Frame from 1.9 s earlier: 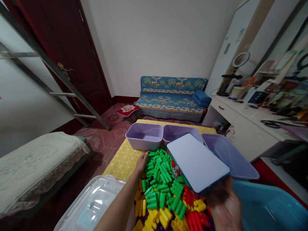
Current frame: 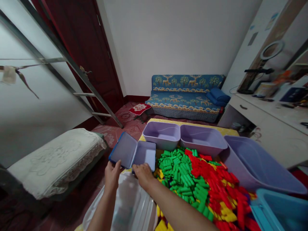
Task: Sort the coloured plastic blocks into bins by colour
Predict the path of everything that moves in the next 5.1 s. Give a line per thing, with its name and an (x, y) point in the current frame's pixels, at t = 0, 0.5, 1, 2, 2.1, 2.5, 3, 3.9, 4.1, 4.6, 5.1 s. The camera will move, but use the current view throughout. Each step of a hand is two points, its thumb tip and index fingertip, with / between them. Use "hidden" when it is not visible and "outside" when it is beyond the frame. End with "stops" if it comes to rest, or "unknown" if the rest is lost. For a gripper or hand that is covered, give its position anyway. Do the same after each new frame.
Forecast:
clear plastic lid: (124, 205) (124, 205) (124, 205) (126, 217) (128, 222) (125, 220) stops
pile of coloured plastic blocks: (200, 186) (200, 186) (200, 186) (200, 186) (200, 186) (200, 186) (200, 186) (249, 224) (261, 225) (248, 224) (229, 214)
left hand: (120, 160)/(119, 159) (123, 162)/(122, 163) (113, 172)/(113, 169) (111, 192)/(110, 183) (121, 191)/(120, 181) outside outside (196, 222)/(193, 195) (206, 199)/(192, 173) (169, 179)/(164, 169) (170, 177)/(165, 173)
right hand: (138, 173)/(134, 170) (144, 174)/(139, 172) (144, 196)/(140, 187) (148, 206)/(143, 196) (157, 210)/(149, 200) outside outside outside/(217, 212) (215, 212)/(210, 192) outside/(256, 230) outside

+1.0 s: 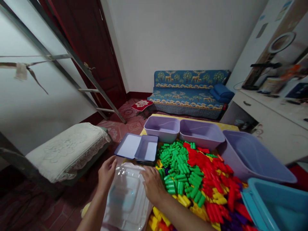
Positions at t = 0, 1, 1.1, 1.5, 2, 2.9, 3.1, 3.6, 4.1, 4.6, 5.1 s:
clear plastic lid: (126, 196) (128, 195) (131, 198) (135, 192) stops
pile of coloured plastic blocks: (197, 183) (197, 183) (197, 183) (197, 183) (197, 183) (222, 192) (236, 190) (224, 192) (212, 190) (209, 184) (213, 179)
left hand: (117, 160)/(116, 158) (115, 177)/(114, 170) (124, 176)/(123, 168) outside/(155, 220) outside/(168, 229) (189, 203)/(188, 181) (198, 182)/(188, 161) (167, 167)/(163, 159) (168, 166)/(164, 162) (178, 165)/(173, 163) (191, 170)/(184, 166)
right hand: (144, 181)/(140, 173) (147, 189)/(143, 181) (155, 192)/(148, 183) outside outside (203, 214)/(209, 196) (205, 191)/(203, 178) (238, 230)/(242, 209) (231, 227)/(232, 218) (210, 186)/(204, 194) (203, 175)/(194, 169)

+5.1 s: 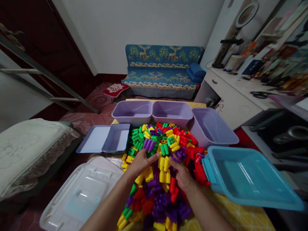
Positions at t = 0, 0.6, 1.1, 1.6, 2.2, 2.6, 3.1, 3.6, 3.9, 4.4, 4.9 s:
left hand: (159, 153)/(156, 149) (163, 136)/(165, 128) (147, 142)/(141, 138) (151, 139)/(150, 142) (168, 149)/(163, 135) (178, 153)/(177, 133) (142, 126)/(142, 128) (155, 129)/(151, 128) (159, 133)/(157, 129) (166, 159)/(169, 147) (144, 170)/(142, 152)
right hand: (169, 156)/(164, 151) (188, 125)/(181, 119) (176, 127)/(179, 133) (170, 132)/(174, 132) (167, 136)/(167, 136) (180, 132)/(174, 128) (176, 130)/(180, 129) (170, 130)/(174, 132) (167, 129)/(167, 130) (176, 143)/(172, 140) (186, 181)/(191, 164)

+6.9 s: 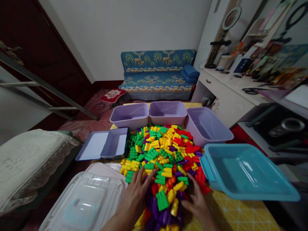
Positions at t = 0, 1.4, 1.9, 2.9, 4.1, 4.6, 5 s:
left hand: (138, 193)/(153, 170) (140, 176)/(145, 161) (139, 166)/(144, 159) (139, 163)/(142, 157) (120, 184)/(129, 168) (142, 165)/(146, 153) (138, 156)/(141, 149)
right hand: (183, 199)/(188, 174) (164, 230)/(155, 229) (150, 183)/(144, 180) (145, 175)/(145, 173) (137, 199)/(136, 195) (153, 162)/(150, 159) (129, 214)/(128, 212)

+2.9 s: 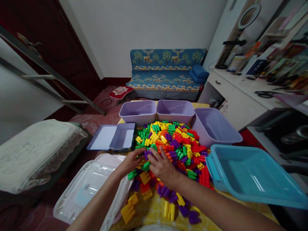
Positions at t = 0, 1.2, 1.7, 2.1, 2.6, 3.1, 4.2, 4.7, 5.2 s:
left hand: (145, 157)/(148, 151) (127, 175)/(136, 161) (148, 158)/(153, 148) (145, 149)/(148, 143) (147, 154)/(150, 148) (156, 165)/(155, 152) (161, 164)/(164, 146) (157, 149)/(154, 136) (160, 156)/(158, 143)
right hand: (151, 168)/(151, 166) (142, 190)/(141, 186) (159, 157)/(156, 154) (136, 201)/(135, 199) (138, 196)/(140, 192) (172, 152)/(169, 145) (172, 161)/(176, 146) (185, 153)/(189, 141) (178, 137)/(177, 128)

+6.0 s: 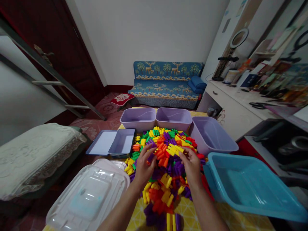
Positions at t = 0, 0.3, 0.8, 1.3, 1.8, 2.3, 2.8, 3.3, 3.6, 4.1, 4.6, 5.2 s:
yellow plastic block: (171, 150) (161, 151) (152, 144) hidden hidden hidden hidden hidden hidden hidden hidden hidden
yellow plastic block: (179, 150) (169, 154) (175, 149) (165, 156) (173, 153) hidden hidden hidden hidden hidden hidden hidden
left hand: (156, 156)/(157, 149) (164, 155)/(162, 146) (151, 143)/(149, 139) (164, 156)/(162, 153) (152, 154)/(155, 152) (155, 154)/(151, 143) (160, 159)/(162, 146) (157, 158)/(161, 152) (158, 160)/(163, 151) (159, 157)/(158, 150) (156, 155)/(155, 149) (157, 157)/(158, 152)
right hand: (180, 151)/(181, 148) (167, 155)/(168, 152) (177, 151)/(176, 147) (163, 158)/(162, 155) (174, 157)/(174, 155) (185, 147)/(183, 139) (170, 155)/(165, 145) (169, 163)/(165, 152) (166, 159)/(163, 153) (165, 159)/(164, 153) (166, 160)/(164, 155) (165, 161)/(163, 157)

